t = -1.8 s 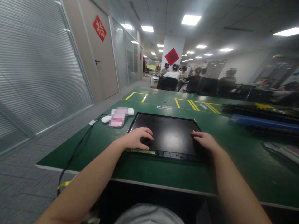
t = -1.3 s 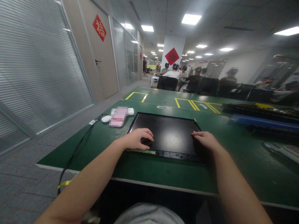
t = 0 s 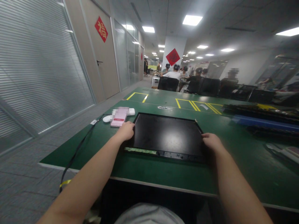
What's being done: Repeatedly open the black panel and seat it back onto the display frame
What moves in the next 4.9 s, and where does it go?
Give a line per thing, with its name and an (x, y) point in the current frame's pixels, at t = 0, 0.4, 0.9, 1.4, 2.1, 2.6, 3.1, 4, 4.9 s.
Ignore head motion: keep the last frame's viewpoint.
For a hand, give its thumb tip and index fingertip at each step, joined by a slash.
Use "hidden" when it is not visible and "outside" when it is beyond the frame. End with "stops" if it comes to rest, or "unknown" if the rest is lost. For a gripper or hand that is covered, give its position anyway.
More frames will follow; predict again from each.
black flat display panel: (167, 133) (167, 133) (167, 133) (166, 133) (166, 133) (167, 131) (166, 131) (166, 130) (169, 121)
right hand: (202, 140)/(199, 137) (205, 141)/(199, 137) (206, 141)/(200, 137) (205, 140)/(202, 134) (203, 139)/(201, 135) (203, 139)/(201, 135) (204, 139)/(201, 135) (201, 138)/(200, 134) (207, 126)/(203, 126)

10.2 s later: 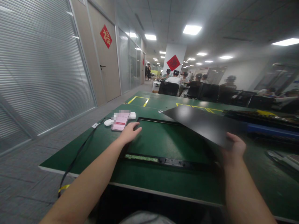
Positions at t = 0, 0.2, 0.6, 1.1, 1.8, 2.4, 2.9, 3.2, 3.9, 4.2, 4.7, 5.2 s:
black flat display panel: (206, 123) (198, 121) (181, 126) (180, 115) (173, 130) (171, 133) stops
left hand: (141, 128)/(141, 124) (142, 124)/(140, 120) (143, 127)/(141, 123) (139, 122)/(134, 115) (143, 127)/(138, 124) stops
right hand: (226, 134)/(227, 134) (227, 135)/(226, 132) (218, 136)/(216, 132) (209, 134)/(209, 128) (204, 139)/(203, 134) (202, 140)/(201, 136) stops

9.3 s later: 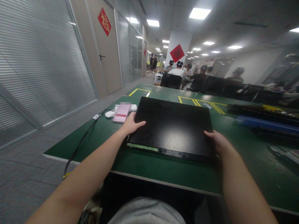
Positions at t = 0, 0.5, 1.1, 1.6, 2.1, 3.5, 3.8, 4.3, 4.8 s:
black flat display panel: (173, 124) (174, 125) (171, 127) (170, 130) stops
left hand: (145, 123)/(139, 115) (145, 123)/(139, 115) (145, 124)/(140, 121) (144, 127)/(139, 123) (145, 128)/(140, 123) (144, 128)/(139, 122) (144, 127)/(139, 122) (145, 128)/(142, 119) (153, 145)/(158, 136)

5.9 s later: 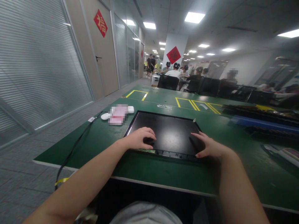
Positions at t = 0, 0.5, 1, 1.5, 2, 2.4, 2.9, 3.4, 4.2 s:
left hand: (153, 149)/(157, 142) (153, 148)/(156, 141) (137, 127)/(136, 121) (137, 128)/(136, 123) (134, 125)/(136, 121) (136, 126)/(135, 122) (141, 146)/(149, 132) (144, 147)/(152, 137) (144, 147)/(154, 138)
right hand: (198, 157)/(192, 134) (194, 150)/(193, 134) (193, 129)/(193, 123) (191, 124)/(192, 121) (197, 130)/(197, 127) (199, 137)/(198, 135) (200, 139)/(197, 135) stops

